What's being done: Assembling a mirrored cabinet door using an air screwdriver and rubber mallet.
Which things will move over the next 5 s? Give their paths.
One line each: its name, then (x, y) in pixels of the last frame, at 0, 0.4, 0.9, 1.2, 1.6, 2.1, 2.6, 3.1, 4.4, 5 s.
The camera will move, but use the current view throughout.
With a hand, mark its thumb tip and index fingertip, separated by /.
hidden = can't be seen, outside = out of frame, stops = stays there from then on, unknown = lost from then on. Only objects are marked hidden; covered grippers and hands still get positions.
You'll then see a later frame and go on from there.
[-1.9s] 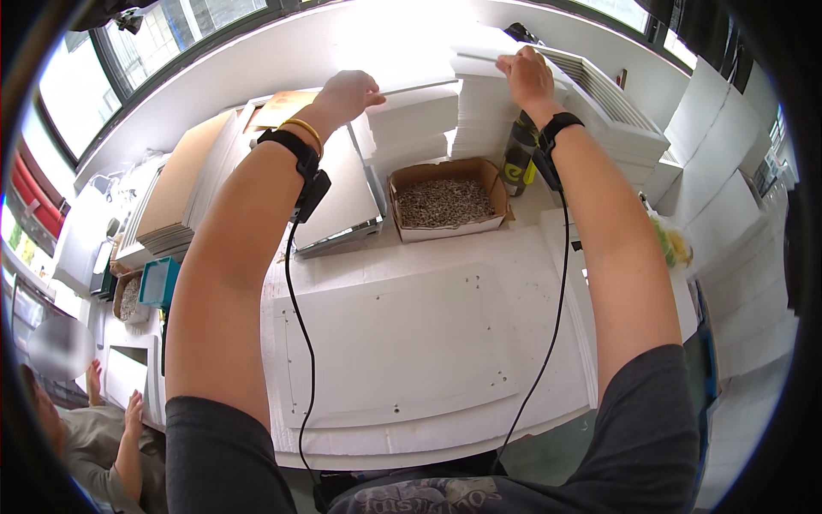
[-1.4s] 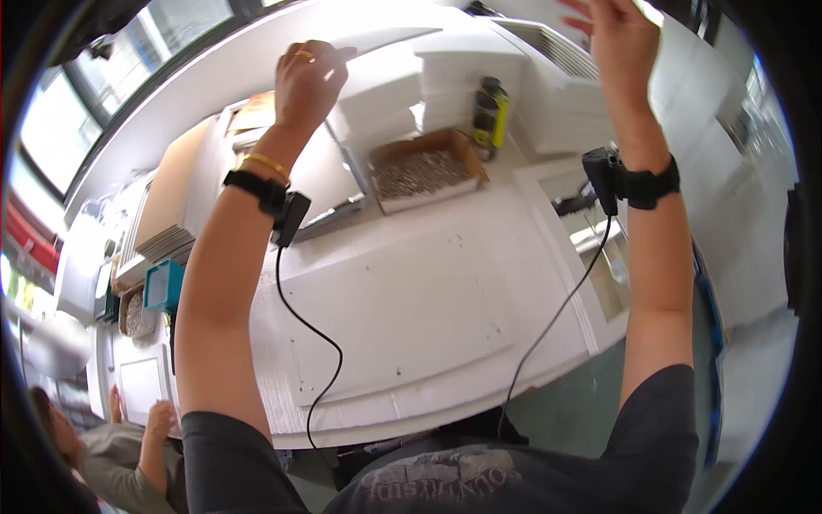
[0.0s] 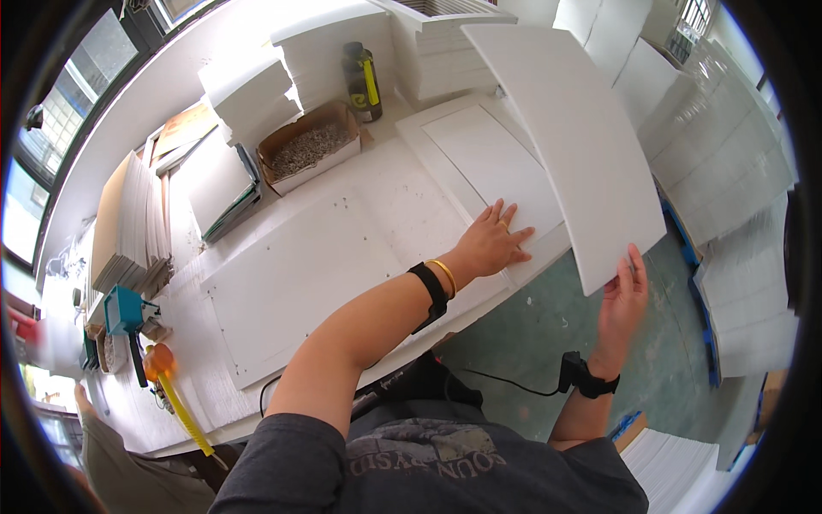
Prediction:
large white foam sheet: (578, 148) (519, 171) (502, 179) (497, 183) (498, 182) (475, 186) stops
white mirrored cabinet door: (308, 285) (308, 285) (308, 285) (308, 285) (308, 285) (308, 285) (296, 290) (276, 279) (482, 227) (551, 182)
left hand: (528, 256)/(533, 231) (493, 219)/(478, 200) (480, 207)/(460, 220) (479, 205)/(461, 219) (483, 204)/(464, 218) (363, 271)/(344, 273) (236, 323)/(221, 341) (216, 329)/(207, 319) (328, 158)/(332, 134) (450, 181)/(430, 181)
right hand: (628, 263)/(632, 245) (575, 253)/(579, 237) (547, 252)/(557, 239) (547, 249)/(559, 235) (549, 247)/(558, 233) (431, 264)/(431, 255) (380, 240)/(397, 220) (396, 219)/(396, 204) (634, 300)/(606, 266) (633, 255)/(620, 231)

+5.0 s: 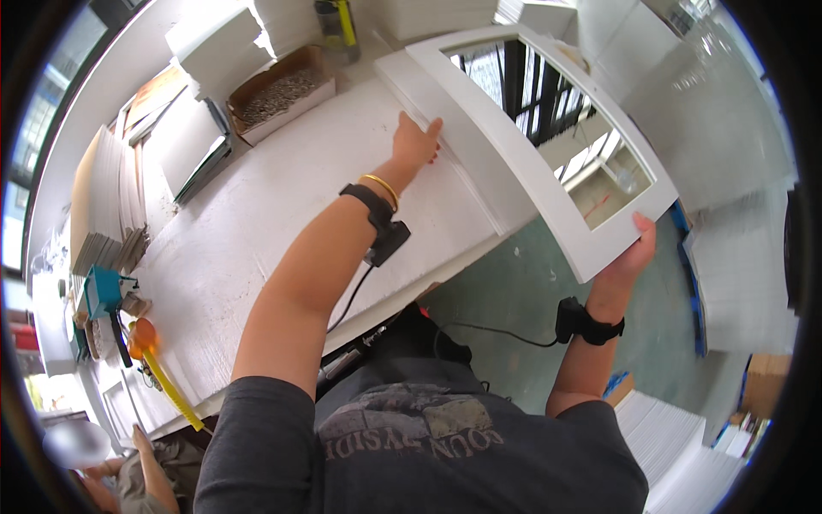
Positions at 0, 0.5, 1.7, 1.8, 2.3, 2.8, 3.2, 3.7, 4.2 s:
white mirrored cabinet door: (550, 128) (518, 107) (504, 105) (504, 105) (504, 105) (503, 103) (503, 103) (499, 104) (498, 113)
right hand: (637, 217)/(623, 189) (596, 174)/(586, 156) (582, 171)/(574, 166) (582, 170)/(574, 166) (586, 172)/(576, 173) (586, 173)/(575, 169) (586, 174)/(575, 168) (584, 170)/(574, 168) (563, 178)/(563, 204)

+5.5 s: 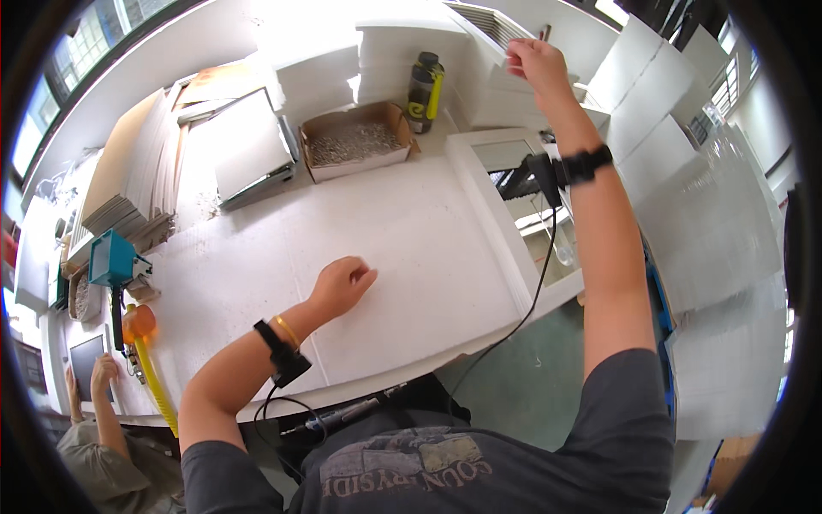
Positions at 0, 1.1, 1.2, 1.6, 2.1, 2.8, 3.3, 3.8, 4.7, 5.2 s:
white door frame: (507, 36) (498, 27) (476, 19) (494, 27) (296, 121) (289, 287) stops
left hand: (373, 274)/(361, 278) (335, 295)/(328, 302) (332, 297)/(325, 303) (344, 290)/(335, 298) (290, 260)/(303, 257) (228, 307)/(207, 293) stops
right hand: (509, 45)/(508, 50) (490, 38)/(516, 41) (481, 35)/(508, 39) (517, 31)/(542, 42) (474, 222)/(486, 184) (410, 313)/(404, 281) (408, 303)/(416, 271) (414, 290)/(418, 267) stops

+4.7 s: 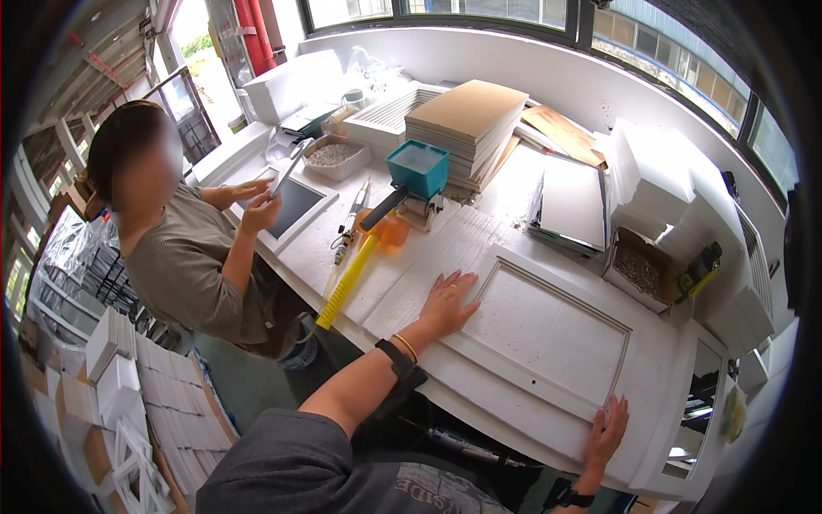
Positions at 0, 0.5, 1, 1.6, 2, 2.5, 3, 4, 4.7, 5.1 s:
right hand: (602, 411)/(615, 399) (601, 411)/(613, 399) (603, 412)/(614, 398) (603, 413)/(619, 399) (600, 413)/(621, 399) (580, 416)/(624, 392) (587, 422)/(626, 399) (642, 411)/(639, 400) (619, 279)/(609, 282) (603, 248)/(591, 255)

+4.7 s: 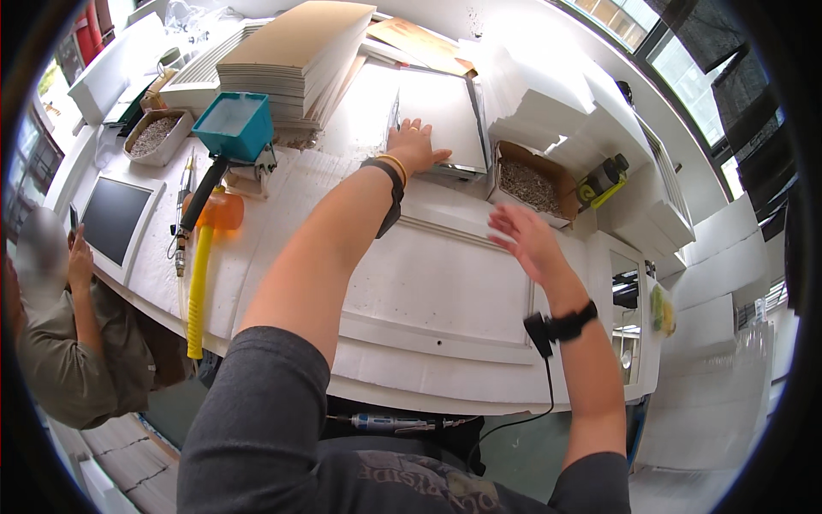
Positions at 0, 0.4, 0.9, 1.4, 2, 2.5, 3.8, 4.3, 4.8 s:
white paper sheet: (438, 116) (433, 110) (383, 97) (364, 129) (343, 149) stops
grey-backed mirror pane: hidden (444, 143) (439, 123) (433, 125) (434, 120) (458, 147) (475, 211) (462, 194) (457, 216)
left hand: (447, 151)/(426, 126) (426, 141)/(416, 134) (359, 123)/(366, 115) (351, 151)/(353, 147) (347, 204)/(349, 186) (320, 211)/(323, 193) (382, 128)/(381, 128) (376, 126)/(378, 126) (365, 177)/(364, 173)
right hand: (511, 206)/(498, 208) (481, 165)/(466, 173) (487, 169)/(472, 173) (476, 169)/(464, 171) (489, 150)/(479, 149) (552, 170)/(540, 172) (600, 213)/(595, 207) (583, 193)/(578, 187) (584, 241)/(583, 231)

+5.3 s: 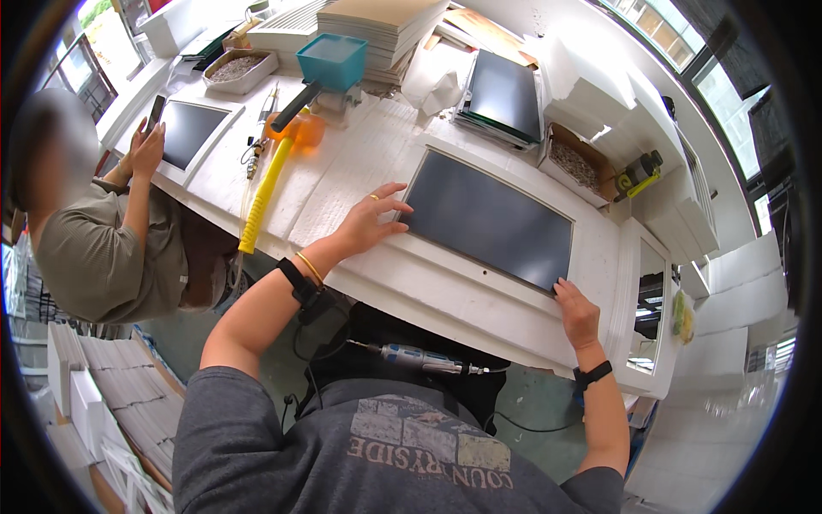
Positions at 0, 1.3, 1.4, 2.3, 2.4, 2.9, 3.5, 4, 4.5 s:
left hand: (403, 228)/(409, 213) (416, 192)/(407, 163) (415, 192)/(407, 164) (418, 193)/(408, 166) (419, 191)/(410, 165) (407, 190)/(404, 163) (418, 197)/(410, 166) (401, 173)/(390, 150) (360, 157)/(344, 138)
right hand: (561, 298)/(559, 288) (542, 294)/(559, 276) (543, 295)/(559, 276) (543, 291)/(558, 273) (547, 289)/(568, 272) (552, 290)/(577, 283) (555, 295)/(576, 286) (504, 259)/(513, 233) (316, 109)/(320, 109)

